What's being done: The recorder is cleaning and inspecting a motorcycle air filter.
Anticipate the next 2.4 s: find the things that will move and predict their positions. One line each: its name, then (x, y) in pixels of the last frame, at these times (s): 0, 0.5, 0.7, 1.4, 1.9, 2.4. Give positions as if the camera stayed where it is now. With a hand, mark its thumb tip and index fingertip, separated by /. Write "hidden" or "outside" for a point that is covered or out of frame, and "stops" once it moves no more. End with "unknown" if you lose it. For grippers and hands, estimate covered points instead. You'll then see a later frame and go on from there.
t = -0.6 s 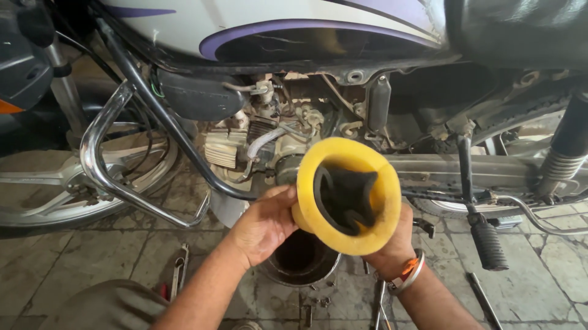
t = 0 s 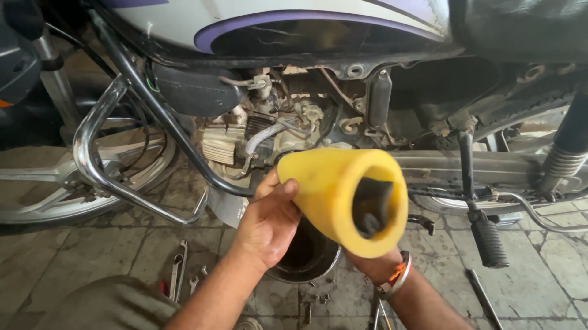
yellow and dark grey foam air filter sleeve: (345, 199) (319, 197) (325, 191) (293, 162) (301, 189) (318, 185)
left hand: (292, 186)/(304, 165) (311, 193)/(307, 177) (304, 193)/(291, 200) (270, 172)/(249, 170) (272, 169)/(251, 155) (302, 181)/(301, 172)
right hand: (332, 221)/(340, 189) (339, 203)/(331, 179) (338, 191)/(346, 182) (313, 238)/(352, 204) (327, 216)/(325, 181) (358, 182)/(341, 161)

